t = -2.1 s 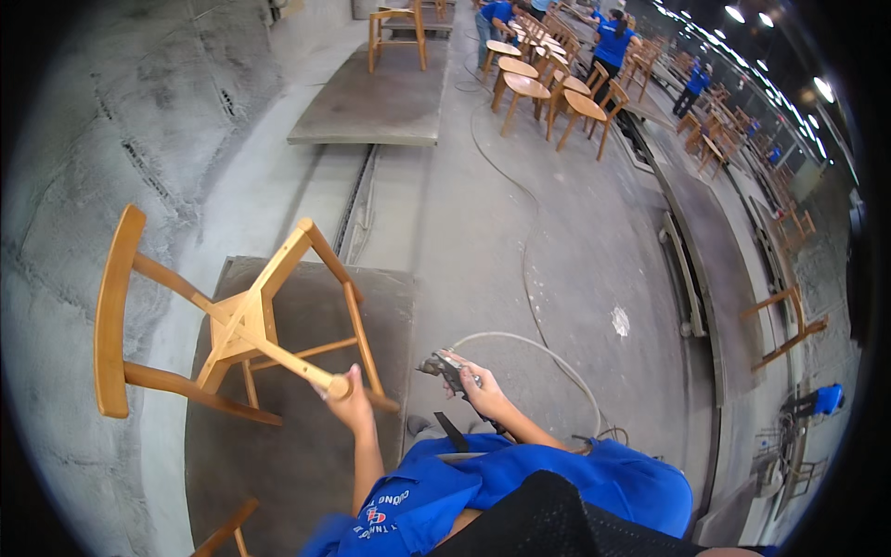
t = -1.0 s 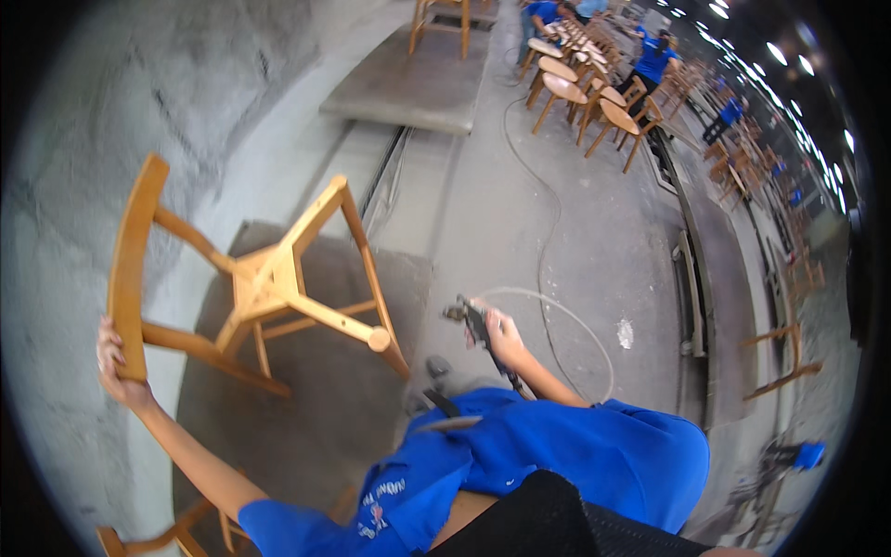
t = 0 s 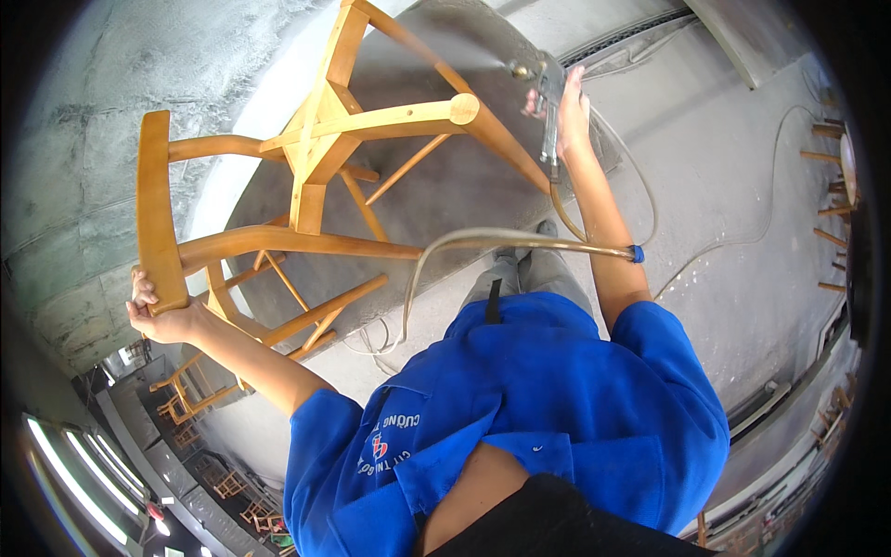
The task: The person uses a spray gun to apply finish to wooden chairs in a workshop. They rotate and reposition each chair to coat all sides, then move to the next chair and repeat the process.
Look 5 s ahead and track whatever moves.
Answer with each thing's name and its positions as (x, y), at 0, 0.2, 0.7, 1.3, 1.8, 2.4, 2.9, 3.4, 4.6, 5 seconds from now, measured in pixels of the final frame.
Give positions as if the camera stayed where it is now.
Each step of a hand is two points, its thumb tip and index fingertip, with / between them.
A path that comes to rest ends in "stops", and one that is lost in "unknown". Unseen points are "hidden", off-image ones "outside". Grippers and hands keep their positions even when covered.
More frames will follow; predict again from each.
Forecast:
wooden chair frame: (317, 135) (318, 133) (307, 116) (292, 116) (287, 159) (281, 197) (277, 191) (278, 182) (263, 175) (248, 152)
metal spray gun: (548, 97) (568, 136) (674, 152) (638, 265) (511, 220) (454, 269) (530, 312) (450, 298) (433, 223) (454, 220)
translucent spray hose: (515, 238) (521, 227) (573, 377) (539, 349) (516, 381) (460, 429) (500, 382) (466, 430) (442, 285) (457, 275)
left hand: (131, 308)/(150, 302) (124, 311)/(145, 303) (96, 235)/(111, 227) (92, 192)/(102, 186) (95, 193)/(107, 191) (83, 213)/(87, 171) (89, 196)/(97, 161) (96, 208)/(99, 174) (94, 194)/(100, 164) (88, 186)/(97, 160)
right hand: (580, 67)/(539, 79) (592, 107)/(564, 117) (739, 165)/(656, 115) (662, 261)/(636, 252) (511, 221)/(502, 194) (526, 253)/(418, 240) (554, 296)/(524, 301) (471, 314)/(446, 268) (450, 201)/(425, 210) (469, 205)/(451, 213)

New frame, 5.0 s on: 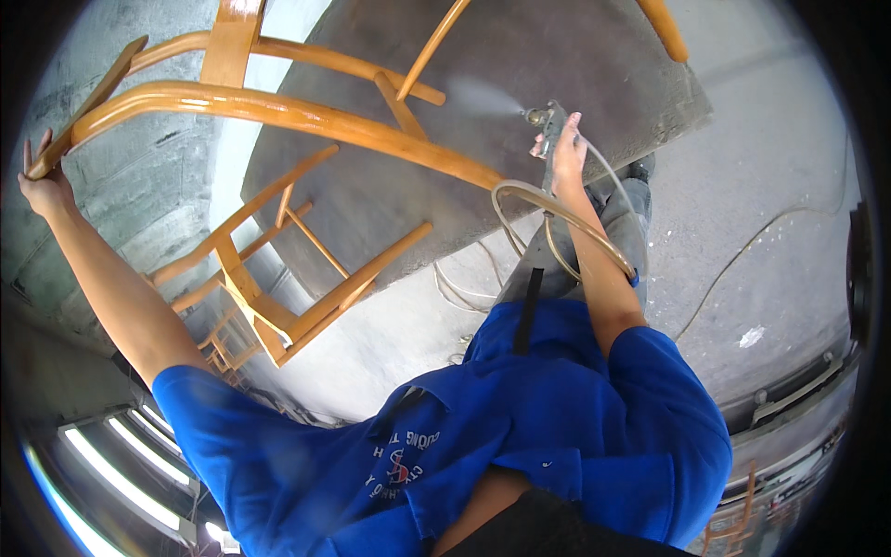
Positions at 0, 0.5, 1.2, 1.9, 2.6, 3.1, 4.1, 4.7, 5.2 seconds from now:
wooden chair frame: (230, 56) (245, 30) (266, 17) (230, 139) (334, 64) (409, 70) (417, 7) (340, 60) outside
metal spray gun: (553, 134) (622, 84) (589, 33) (445, 105) (838, 368) (817, 337) (751, 126) outside (643, 37)
translucent spray hose: (557, 212) (556, 181) (532, 172) (550, 379) (639, 441) (660, 427) (707, 332) (733, 260) (640, 130)
right hand: (576, 113)/(546, 123) (664, 83)/(625, 71) (642, 23)/(588, 15) outside/(402, 72) unknown

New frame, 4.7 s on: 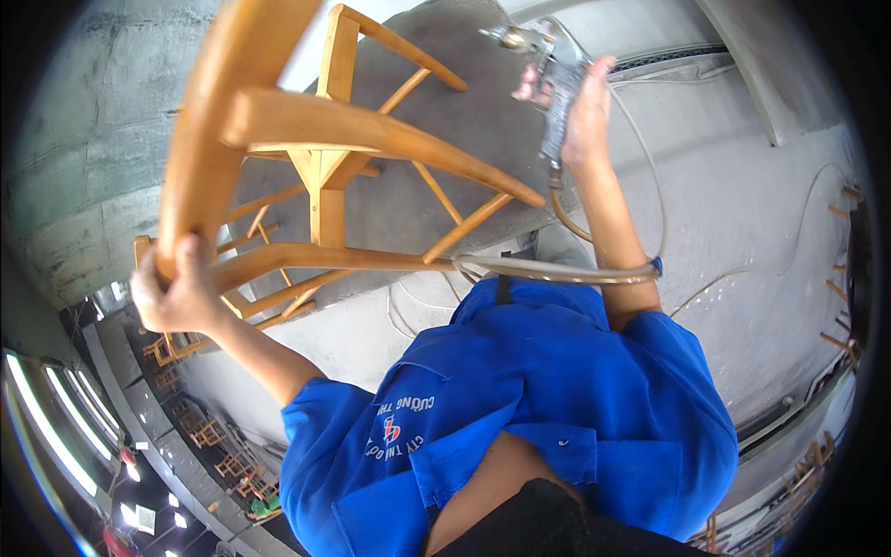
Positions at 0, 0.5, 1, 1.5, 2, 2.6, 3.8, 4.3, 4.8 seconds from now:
wooden chair frame: (327, 160) (284, 88) (317, 130) (306, 121) (296, 131) (289, 158) (275, 128) (270, 116) (265, 113)
metal spray gun: (561, 77) (553, 124) (542, 203) (426, 125) (462, 185) (437, 181) (449, 151) (380, 98) (388, 105)
translucent spray hose: (557, 273) (535, 195) (518, 240) (455, 226) (441, 297) (440, 297) (447, 231) (418, 202) (408, 149)
left hand: (183, 225)/(155, 246) (149, 138)/(103, 169) (378, 235)/(370, 234) (320, 191)/(319, 195) (318, 188)/(318, 189) (334, 204)/(334, 202) (345, 235)/(341, 228) stops
right hand: (608, 61)/(540, 58) (576, 98)/(551, 110) (529, 190)/(533, 187) (416, 130)/(424, 111) (483, 167)/(461, 156) (436, 176)/(434, 178) (453, 145)/(454, 144) (392, 94)/(378, 102) (399, 98)/(390, 106)

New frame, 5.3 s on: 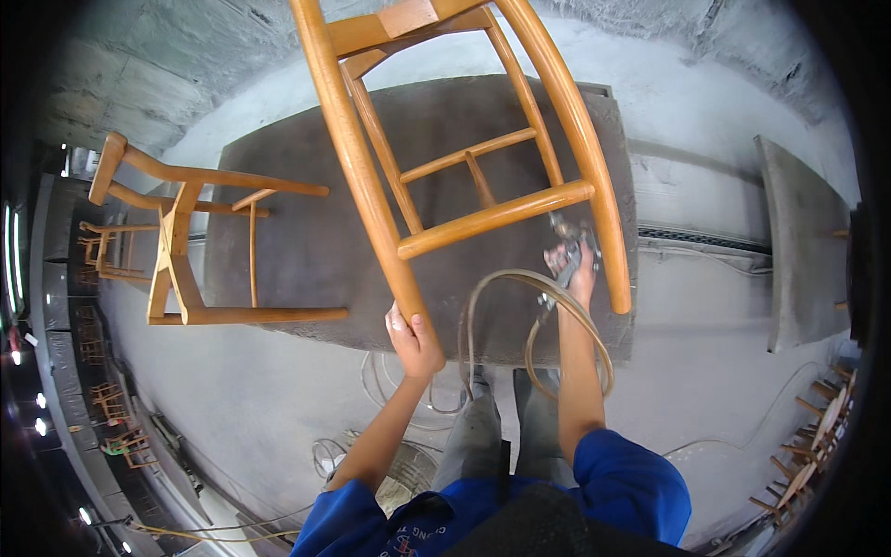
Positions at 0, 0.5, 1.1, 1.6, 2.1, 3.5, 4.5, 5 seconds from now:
wooden chair frame: (425, 70) (298, 95) (361, 98) (416, 209) (470, 290) stops
metal spray gun: (574, 248) (568, 318) (679, 466) hidden hidden (616, 439) (579, 507) outside
translucent spray hose: (543, 283) (490, 506) outside outside outside (496, 549) (455, 550) outside
left hand: (415, 314)/(401, 296) (452, 326)/(435, 307) (468, 343)/(454, 325) (459, 335)/(447, 322) (542, 375)/(544, 364) (389, 513)/(380, 514) (388, 479)/(385, 475) (391, 504)/(390, 496)
right hand: (584, 241)/(571, 242) (568, 326)/(559, 322) (685, 485)/(691, 421) unknown

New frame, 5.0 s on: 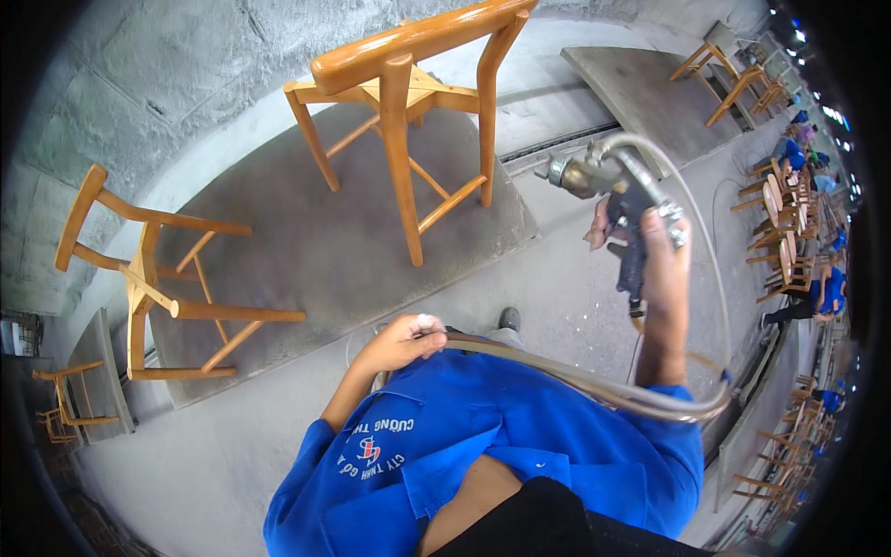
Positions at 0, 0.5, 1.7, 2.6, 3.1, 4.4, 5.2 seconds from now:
wooden chair frame: (411, 95) (411, 95) (412, 120) (372, 137) stops
metal spray gun: (626, 202) (642, 207) (693, 201) (562, 234) (490, 217) (444, 242) (422, 256)
translucent spray hose: (571, 376) (557, 440) (606, 343) (536, 336) (526, 346) (451, 308) (414, 327)
left hand: (447, 341)/(442, 347) (260, 197)/(292, 196) (511, 47)/(457, 10) (424, 432)/(433, 444) (399, 433)/(409, 444) (352, 399)/(353, 417) (341, 377)/(336, 386)
right hand: (647, 210)/(616, 166) (662, 271)/(640, 170) (712, 208)/(688, 193) (568, 218)/(559, 224) (483, 212)/(476, 205) (445, 222)/(436, 230) (428, 238)/(418, 244)

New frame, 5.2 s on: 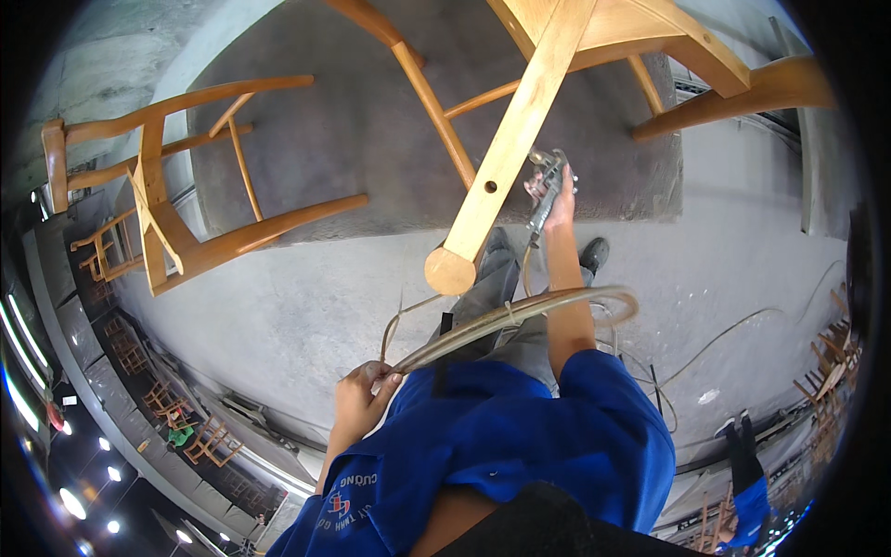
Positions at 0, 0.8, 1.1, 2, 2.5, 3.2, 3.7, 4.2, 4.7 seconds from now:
wooden chair frame: (578, 21) (578, 21) (578, 21) (578, 21) (578, 21) (579, 149) (622, 17) (576, 26) (576, 26)
metal spray gun: (548, 184) (599, 199) (625, 186) hidden (681, 388) (680, 366) (743, 403) (704, 312) (648, 306)
translucent spray hose: (508, 315) (514, 313) (536, 284) (609, 422) (585, 485) (575, 402) (629, 447) (620, 364) (594, 400)
left hand: (398, 375)/(390, 372) (393, 361)/(388, 356) (402, 347)/(399, 342) (443, 295)/(444, 292) (248, 283)/(267, 242) (515, 365)/(543, 305) (778, 171)/(775, 129) (475, 350)/(474, 348) (456, 393)/(447, 399)
right hand: (567, 166)/(548, 164) (626, 208)/(608, 189) (654, 201)/(634, 176) unknown

